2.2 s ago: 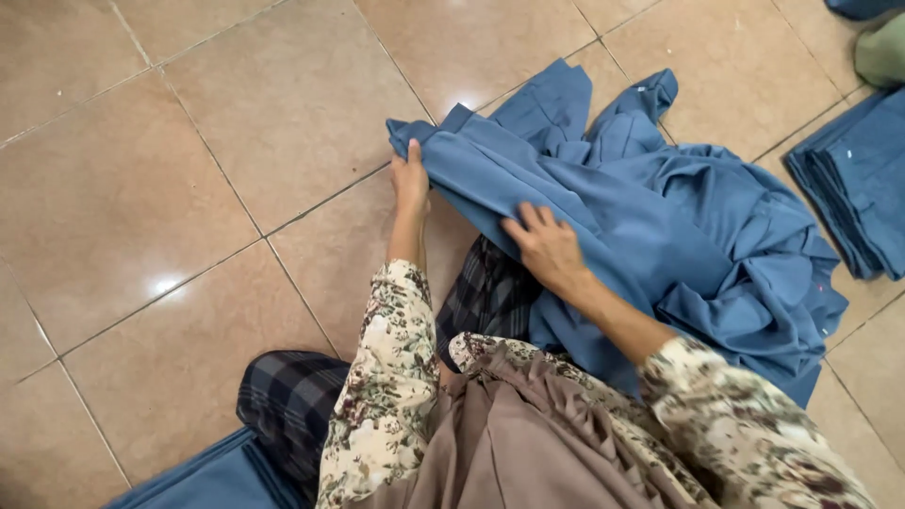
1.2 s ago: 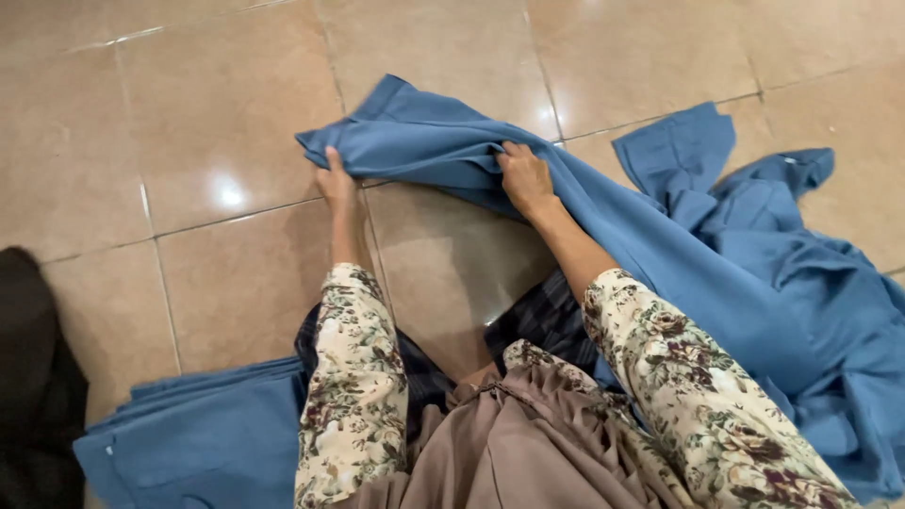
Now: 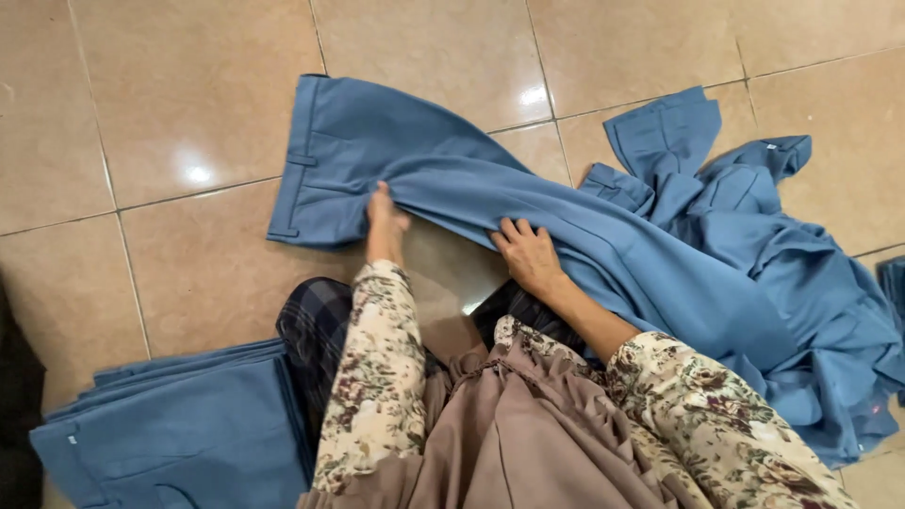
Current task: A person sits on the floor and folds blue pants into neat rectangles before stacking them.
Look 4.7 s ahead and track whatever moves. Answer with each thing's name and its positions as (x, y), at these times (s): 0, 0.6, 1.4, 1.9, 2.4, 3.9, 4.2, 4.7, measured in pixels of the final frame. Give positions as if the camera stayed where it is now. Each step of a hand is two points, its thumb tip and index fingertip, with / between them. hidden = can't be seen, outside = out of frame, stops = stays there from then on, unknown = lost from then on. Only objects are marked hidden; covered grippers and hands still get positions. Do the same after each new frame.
blue pants: (537, 212) (395, 208) (399, 197) (362, 187) (259, 119) (352, 184) (354, 186) (360, 192)
left hand: (375, 182)/(380, 198) (182, 234)/(206, 230) (358, 206)/(363, 220) (296, 155)/(301, 177) (114, 127)/(136, 113) (366, 249)/(363, 242) (371, 258)/(368, 249) (379, 257)/(373, 250)
right hand: (507, 246)/(496, 235) (471, 238)/(461, 234) (477, 231)/(461, 224) (508, 238)/(499, 212) (506, 97)/(491, 87) (528, 211)/(530, 181) (531, 212)/(531, 181) (544, 210)/(544, 177)

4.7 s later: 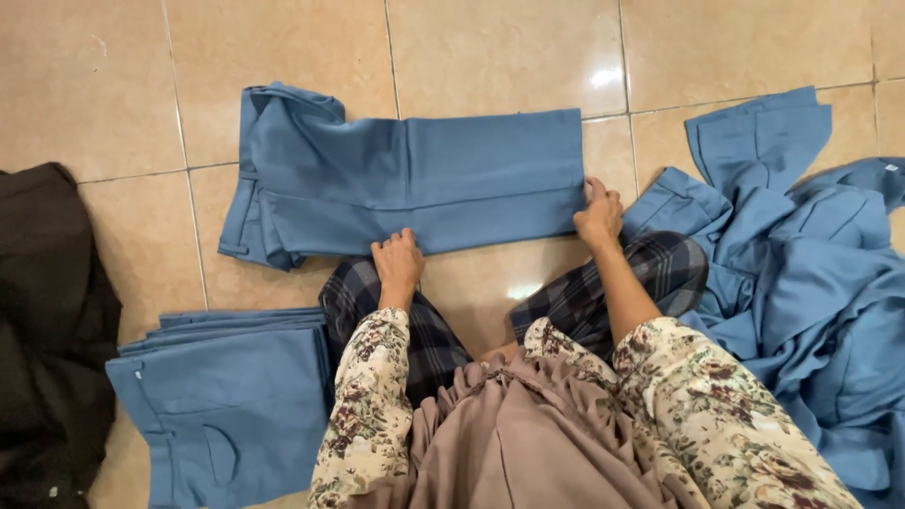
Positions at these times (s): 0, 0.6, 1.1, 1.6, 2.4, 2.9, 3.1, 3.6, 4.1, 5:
blue pants: (400, 184) (401, 204) (391, 209) (397, 198) (394, 211) (442, 197) (486, 211) (417, 227) (411, 216) (422, 211)
left hand: (414, 249)/(409, 242) (382, 213)/(361, 192) (426, 190)/(420, 164) (409, 231)/(398, 205) (410, 250)/(393, 228) (506, 229)/(494, 210) (586, 234)/(575, 208) (482, 214)/(495, 217) (433, 250)/(413, 233) (495, 222)/(487, 192)
right hand: (586, 214)/(588, 179) (552, 196)/(565, 168) (510, 174)/(511, 148) (570, 190)/(599, 171) (544, 219)/(568, 197) (665, 164)/(677, 163) (765, 163)/(757, 141) (491, 239)/(506, 188) (509, 219)/(513, 192) (535, 195)/(536, 170)

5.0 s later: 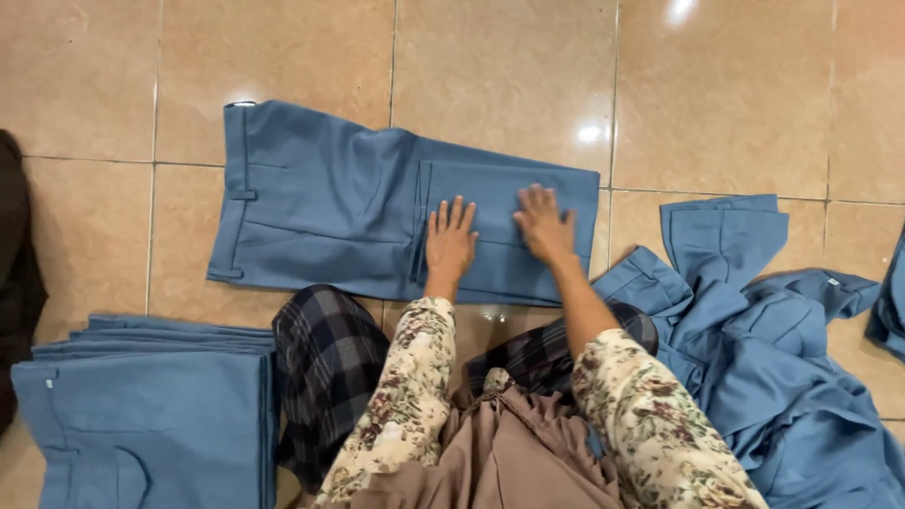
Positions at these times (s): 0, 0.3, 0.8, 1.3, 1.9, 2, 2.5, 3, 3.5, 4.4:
blue pants: (406, 212) (410, 217) (421, 209) (521, 209) (484, 218) (482, 219) (472, 219) (465, 229) (399, 245) (456, 212)
left hand: (475, 235)/(471, 204) (436, 251)/(430, 219) (454, 257)/(441, 230) (572, 255)/(564, 237) (406, 220)/(400, 231) (407, 228)/(404, 232) (391, 253)/(367, 240) (401, 258)/(394, 262) (388, 262)/(376, 259) (441, 261)/(444, 279)
right hand: (516, 216)/(521, 192) (585, 220)/(601, 200) (583, 236)/(594, 217) (639, 198)/(658, 164) (458, 248)/(462, 228) (481, 254)/(490, 234) (485, 293)/(506, 258) (486, 312)/(502, 263) (476, 303)/(465, 293) (502, 282)/(516, 267)

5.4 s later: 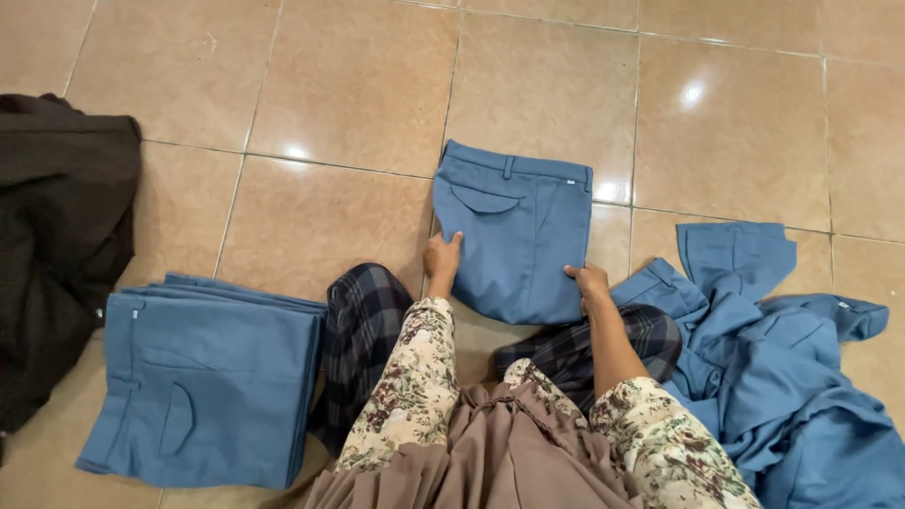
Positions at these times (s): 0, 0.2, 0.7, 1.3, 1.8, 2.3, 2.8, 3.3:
blue pants: (513, 233) (517, 228) (435, 201) (250, 233) (216, 360) (205, 364) stops
left hand: (459, 234)/(450, 236) (459, 223)/(450, 223) (361, 200)/(354, 203) (155, 298)/(168, 309) (227, 440)/(221, 459) (207, 456)/(173, 479) (188, 341)/(145, 354) (265, 262)/(223, 259)
right hand: (567, 266)/(579, 263) (568, 259)/(576, 250) (484, 197)/(490, 186) (300, 215)/(296, 201) (301, 311)/(279, 284) (286, 317)/(267, 293) (273, 284)/(260, 246) (332, 243)/(333, 204)

